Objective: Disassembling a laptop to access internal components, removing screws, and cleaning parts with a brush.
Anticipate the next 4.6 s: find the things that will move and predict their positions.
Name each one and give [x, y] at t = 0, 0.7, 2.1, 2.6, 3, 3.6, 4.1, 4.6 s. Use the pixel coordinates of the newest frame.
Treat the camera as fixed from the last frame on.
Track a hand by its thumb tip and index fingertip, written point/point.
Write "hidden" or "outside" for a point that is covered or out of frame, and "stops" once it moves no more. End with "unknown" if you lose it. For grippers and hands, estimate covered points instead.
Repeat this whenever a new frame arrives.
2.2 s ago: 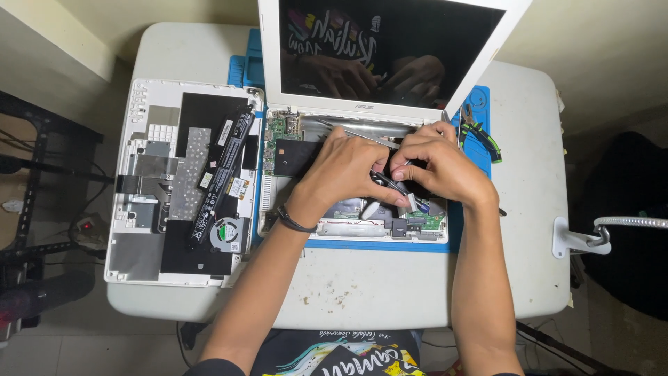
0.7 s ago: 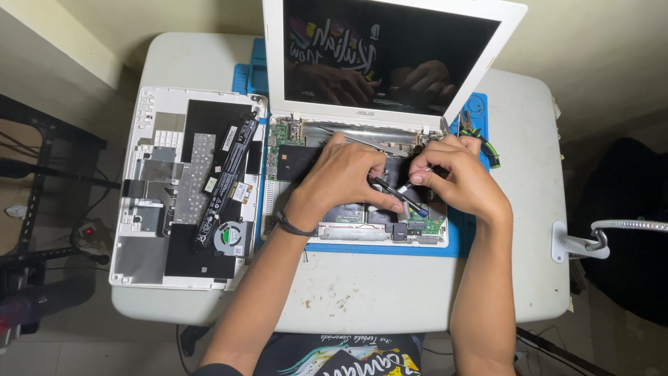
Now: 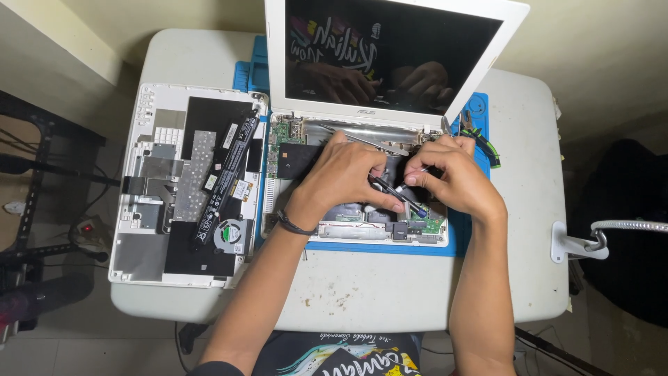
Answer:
black and white toothbrush: [420, 175] [428, 147] [415, 151] stops
black screwdriver with blue cap: [391, 191] [394, 187] [363, 196] [361, 200] stops
left hand: [400, 219]/[372, 181] [397, 225]/[390, 136] [356, 208]/[347, 177] [355, 214]/[344, 184] [357, 214]/[343, 186] [359, 214]/[343, 187] stops
right hand: [402, 183]/[409, 179] [431, 142]/[439, 148] [384, 206]/[384, 208] [380, 204]/[386, 206] [379, 206]/[384, 208] [378, 205]/[384, 209] [382, 215]/[382, 207] [380, 212]/[382, 210]

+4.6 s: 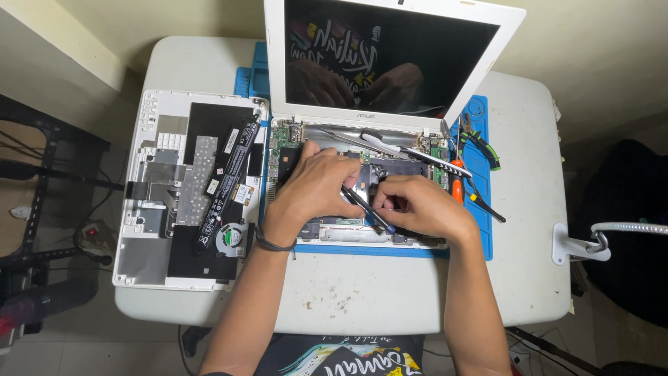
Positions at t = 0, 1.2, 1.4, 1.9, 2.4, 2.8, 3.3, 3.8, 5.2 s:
left hand: [363, 216]/[344, 190] [355, 214]/[342, 191] [357, 215]/[342, 191] [362, 210]/[341, 190] [366, 200]/[340, 188] [364, 201]/[339, 189] [362, 201]/[339, 189] [359, 210]/[342, 190] [363, 211]/[342, 191]
right hand: [380, 215]/[382, 212] [384, 226]/[380, 215] [383, 226]/[380, 215] [382, 224]/[381, 211] [383, 226]/[384, 211] [379, 222]/[385, 211] [382, 231]/[377, 210] [380, 226]/[376, 213] [381, 224]/[381, 215]

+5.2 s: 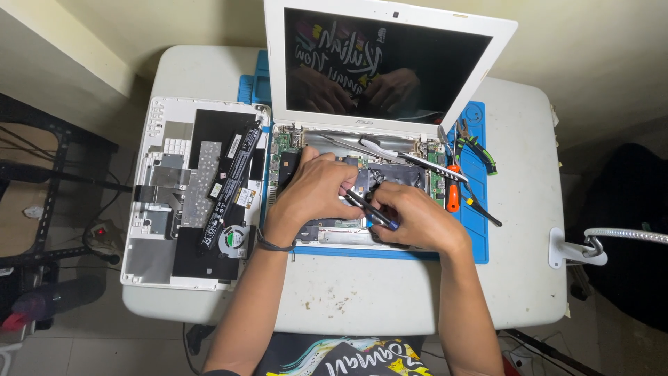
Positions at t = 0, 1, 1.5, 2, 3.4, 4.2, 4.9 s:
black and white toothbrush: [411, 159] [411, 159] [411, 159] [411, 159] [414, 156] [427, 145] [441, 145]
right hand: [377, 228]/[377, 219] [375, 230]/[374, 206] [379, 223]/[386, 207] [379, 224]/[383, 207] [412, 159]/[414, 157] [425, 148]/[427, 142] [449, 146]/[444, 140]

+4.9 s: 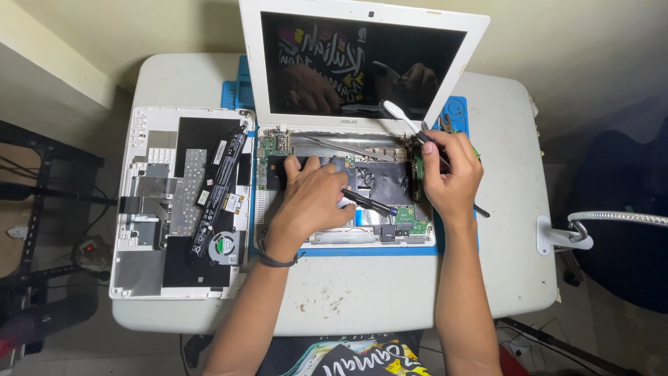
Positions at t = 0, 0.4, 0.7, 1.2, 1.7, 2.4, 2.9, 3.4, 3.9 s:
black and white toothbrush: [425, 140] [451, 132] [450, 134] [414, 144] [406, 146] [382, 152] stops
black screwdriver with blue cap: [360, 200] [360, 203] [357, 205] [357, 197] [356, 200] [356, 199] [354, 178] [362, 165] [362, 165]
left hand: [348, 209]/[336, 204] [352, 213]/[338, 205] [352, 213]/[337, 207] [349, 204]/[329, 203] [342, 207]/[328, 205] [342, 208]/[328, 205] [342, 205]/[340, 171] [346, 218]/[356, 203] [349, 221]/[356, 208]
right hand: [431, 141]/[426, 134] [461, 136]/[453, 128] [464, 142]/[454, 131] [424, 150]/[415, 140] [416, 153]/[408, 142] [392, 154]/[385, 146] [360, 178]/[356, 174] [368, 163]/[364, 158] [366, 162]/[362, 155]

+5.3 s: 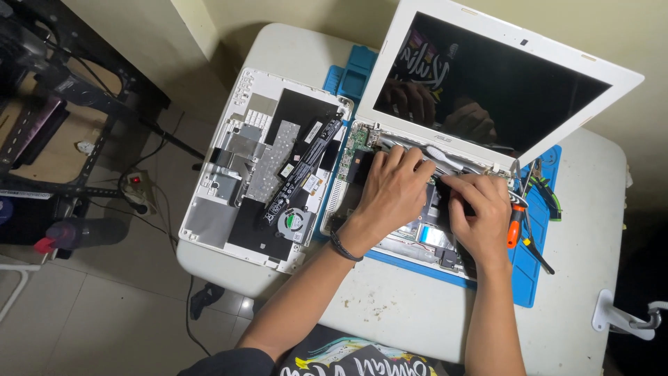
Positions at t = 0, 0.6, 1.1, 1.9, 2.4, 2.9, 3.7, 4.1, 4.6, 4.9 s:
black and white toothbrush: [472, 173] [472, 173] [472, 173] [472, 173] [472, 173] [444, 143] [490, 166] [492, 183] [475, 183] [477, 184]
small wireless card with white label: [312, 184] [312, 184] [312, 184] [410, 149] [410, 147] [398, 149] [415, 156] [422, 159] [421, 165] [422, 167]
left hand: [421, 182]/[427, 175] [404, 180]/[403, 179] [368, 175]/[366, 177] [399, 176]/[391, 154] [408, 164]/[412, 145] [408, 152]/[408, 141] [427, 158]/[426, 148] [435, 159]/[434, 155] [441, 164]/[438, 158] [443, 167]/[441, 160]
right hand: [455, 191]/[443, 180] [380, 187]/[365, 181] [300, 200]/[313, 184] [402, 160]/[408, 153] [411, 152]/[419, 145] [472, 142]/[475, 136] [506, 169]/[497, 167] [509, 183]/[501, 183] [488, 182]/[483, 182] [491, 182]/[485, 183]

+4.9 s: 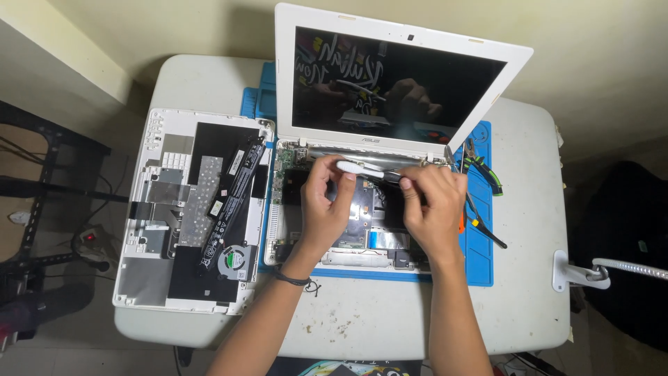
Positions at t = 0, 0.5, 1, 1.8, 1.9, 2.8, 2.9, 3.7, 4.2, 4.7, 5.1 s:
black and white toothbrush: [397, 178] [409, 174] [407, 175] [428, 166] [419, 170] [412, 189] [411, 191] [408, 176] [424, 171] [407, 175] [421, 172]
small wireless card with white label: [344, 170] [344, 164] [346, 168] [346, 163] [348, 165] [376, 185] [377, 188] [351, 169] stops
left hand: [350, 172]/[348, 165] [343, 167]/[343, 162] [350, 170]/[349, 166] [345, 166]/[343, 161] [348, 168]/[346, 162] [372, 187]/[374, 178] [373, 189]/[373, 175] [354, 173]/[347, 171] [354, 175]/[349, 174] [354, 173]/[349, 171] [351, 172]/[346, 168]
right hand: [402, 176]/[397, 177] [418, 172]/[413, 176] [414, 172]/[411, 176] [440, 166]/[431, 168] [429, 169]/[420, 171] [380, 187]/[389, 181] [383, 185]/[387, 184] [416, 171]/[417, 180] [435, 166]/[433, 176] [415, 168]/[418, 181] [433, 166]/[433, 178]

